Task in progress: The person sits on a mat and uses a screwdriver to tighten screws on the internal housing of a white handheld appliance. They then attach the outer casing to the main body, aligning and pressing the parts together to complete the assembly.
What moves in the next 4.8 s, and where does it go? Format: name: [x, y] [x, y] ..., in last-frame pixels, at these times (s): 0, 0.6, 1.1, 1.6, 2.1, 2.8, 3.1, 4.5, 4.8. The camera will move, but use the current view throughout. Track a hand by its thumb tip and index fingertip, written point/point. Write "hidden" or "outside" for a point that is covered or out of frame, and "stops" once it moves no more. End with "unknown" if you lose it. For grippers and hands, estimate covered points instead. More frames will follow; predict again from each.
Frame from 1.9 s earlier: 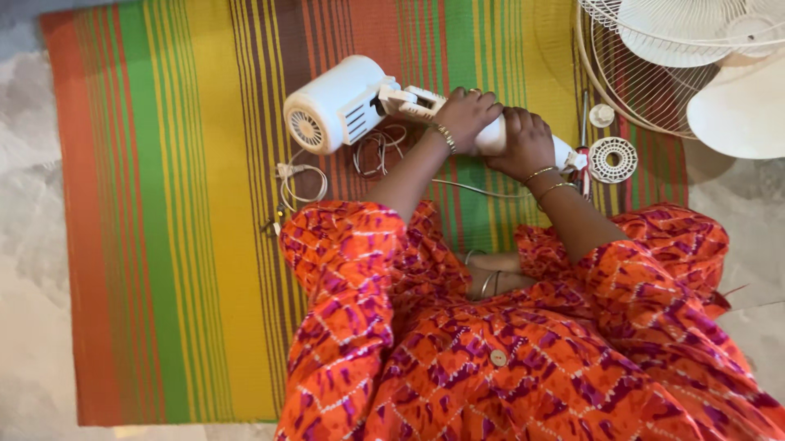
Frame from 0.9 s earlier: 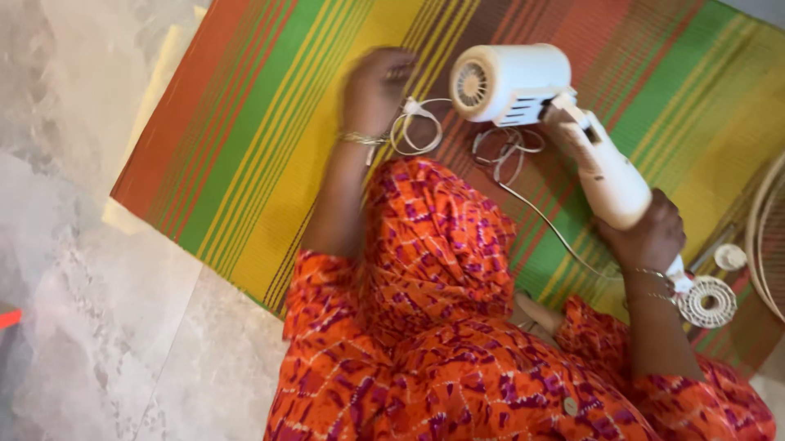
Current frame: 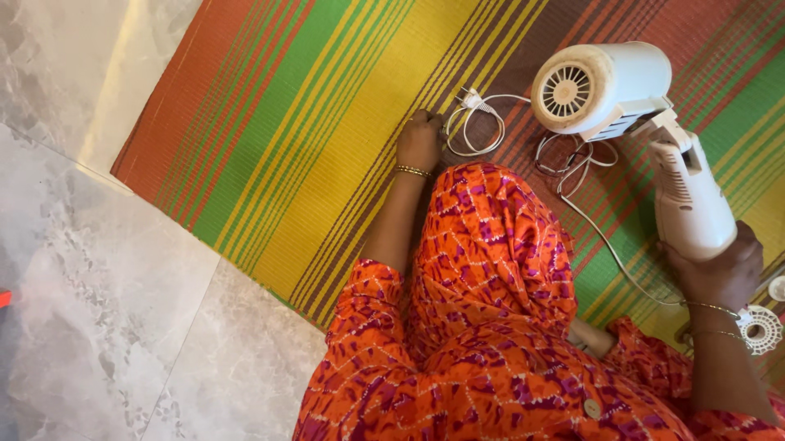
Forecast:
white fan body with motor housing: [678, 168] [669, 169] [670, 170] [666, 171] [665, 171] [656, 167] [651, 168] [647, 168] [642, 166]
bunch of small screws: [429, 120] [429, 115] [426, 112] [407, 99] [420, 113] [406, 95] [400, 88] hidden hidden
left hand: [441, 134]/[441, 120] [436, 128]/[436, 123] [435, 129]/[431, 120] [402, 97]/[401, 90] [426, 110]/[429, 106] [424, 114]/[424, 110] [398, 86]/[400, 87] [724, 233]/[728, 238] outside
right hand: [666, 252]/[727, 239] [658, 253]/[718, 239] [654, 255]/[718, 242] [653, 255]/[716, 244] [654, 255]/[717, 245] [652, 251]/[707, 230] [649, 247]/[719, 224] [661, 242]/[703, 231] [659, 239]/[702, 228]

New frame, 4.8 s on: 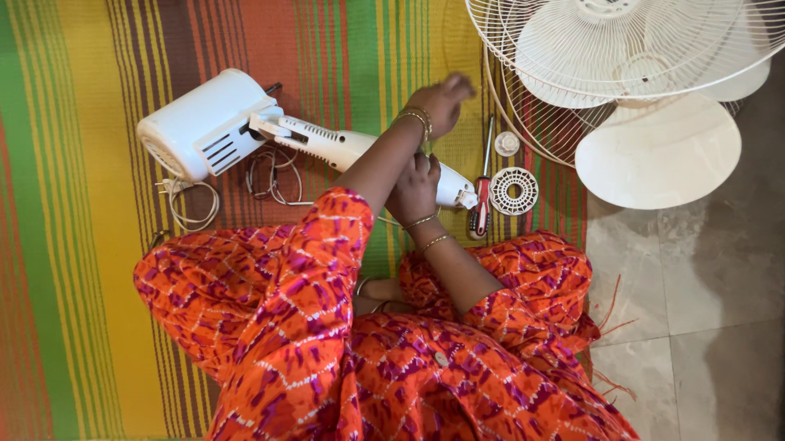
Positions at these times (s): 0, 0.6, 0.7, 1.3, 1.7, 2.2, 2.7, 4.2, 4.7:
white fan body with motor housing: [314, 140] [330, 138] [335, 139] [332, 143] [331, 144] [326, 140] [321, 139] [306, 144] [314, 147]
left hand: [451, 107]/[474, 95] [326, 161]/[322, 157] [323, 150]/[322, 144] [330, 131]/[328, 122] [330, 132]/[327, 124] [319, 130]/[325, 120] [306, 124]/[316, 120] [261, 119]/[278, 117] [282, 121]/[288, 120]
right hand: [380, 177]/[393, 150] [383, 186]/[399, 142] [384, 187]/[399, 142] [383, 187]/[398, 146] [383, 187]/[398, 146] [382, 186]/[400, 144] [382, 184]/[399, 142] [493, 164]/[455, 163] [498, 157]/[456, 172]

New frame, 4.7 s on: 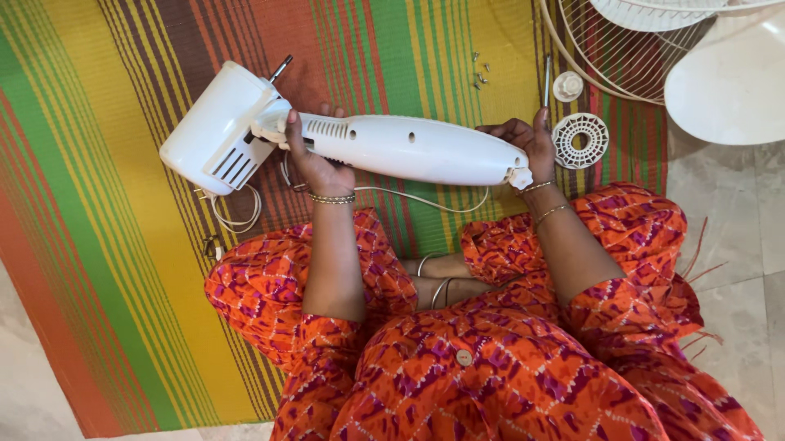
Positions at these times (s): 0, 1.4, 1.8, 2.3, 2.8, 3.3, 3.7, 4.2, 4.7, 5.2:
white fan body with motor housing: [334, 137] [336, 132] [330, 129] [332, 129] [332, 137] [340, 137] [345, 123] [346, 124] [340, 124] [338, 131]
left hand: [294, 117]/[301, 109] [330, 116]/[343, 107] [321, 111]/[331, 104] [322, 124]/[337, 103] [291, 148]/[297, 98] [272, 143]/[310, 110] [282, 114]/[320, 99] [273, 122]/[318, 98] [262, 116]/[310, 98] [257, 126]/[309, 111]
right hand: [551, 108]/[500, 135] [537, 117]/[493, 128] [512, 160]/[512, 120] [502, 155]/[505, 131] [498, 162]/[504, 131] [509, 159]/[505, 141] [506, 158]/[502, 157] [504, 161]/[501, 167] [500, 166]/[497, 162] [498, 160]/[500, 154]

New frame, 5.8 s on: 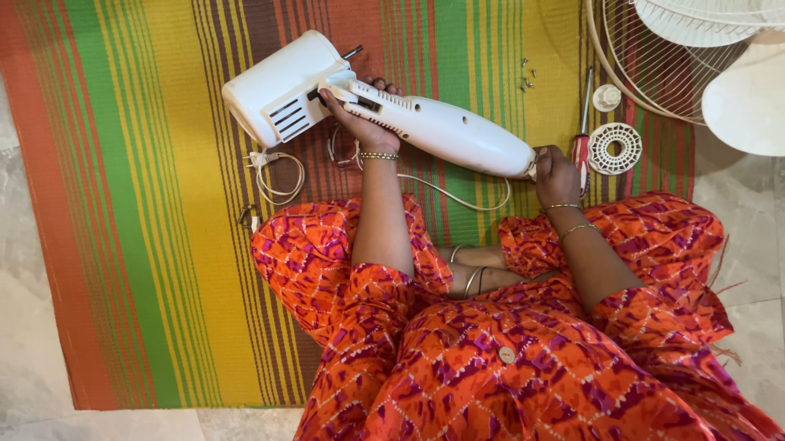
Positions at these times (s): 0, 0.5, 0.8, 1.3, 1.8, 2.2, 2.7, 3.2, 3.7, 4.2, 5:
single small screw: hidden hidden hidden hidden hidden [526, 83] [484, 95] [412, 133] [414, 136] [414, 138] hidden
left hand: [321, 96]/[368, 85] [358, 88]/[370, 74] [383, 91]/[365, 73] [384, 97]/[383, 89] [394, 94]/[397, 91] [395, 87]/[390, 86] [390, 89]/[388, 83] [393, 91]/[389, 85] stops
right hand: [545, 149]/[538, 153] [545, 149]/[539, 151] [545, 149]/[542, 150] [545, 149]/[545, 149] [546, 123]/[549, 116] [530, 80]/[532, 75] [489, 97]/[498, 81] [423, 141]/[418, 132] [422, 147]/[422, 139] [424, 143]/[425, 135] [451, 193]/[451, 188]

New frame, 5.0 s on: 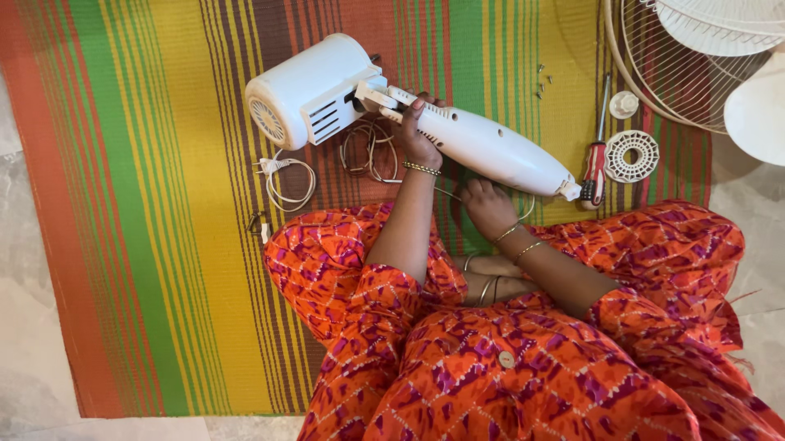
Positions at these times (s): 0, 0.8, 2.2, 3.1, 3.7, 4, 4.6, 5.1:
red-handled screwdriver: [599, 145] [599, 145] [629, 121] [465, 149] [460, 147] [467, 141] [464, 137] [447, 167]
right hand: [469, 202]/[469, 197] [450, 155]/[442, 150] [622, 150]/[663, 139] [486, 165]/[490, 145] [470, 157]/[488, 143] [468, 155]/[508, 129] [463, 151]/[510, 138] [468, 194]/[462, 167]

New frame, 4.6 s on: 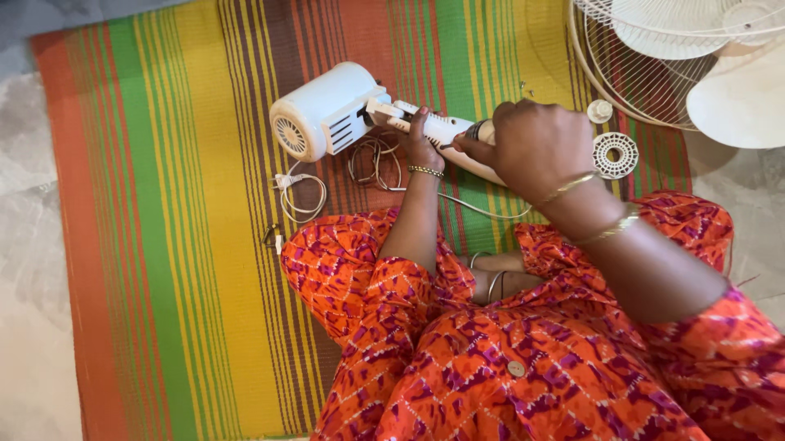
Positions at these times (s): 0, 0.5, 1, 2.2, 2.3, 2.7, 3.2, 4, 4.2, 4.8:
red-handled screwdriver: [465, 138] [452, 164] [462, 151] [456, 147] [458, 145] [455, 144] [461, 140] [461, 145] [463, 141] [468, 152]
right hand: [466, 150]/[508, 137] [473, 188]/[466, 162] [461, 168]/[484, 136] [460, 171]/[509, 151] [460, 168]/[515, 144] [488, 154]/[469, 130] [452, 148]/[493, 105] [475, 156]/[491, 122] [455, 158]/[508, 130] [492, 158]/[493, 129]

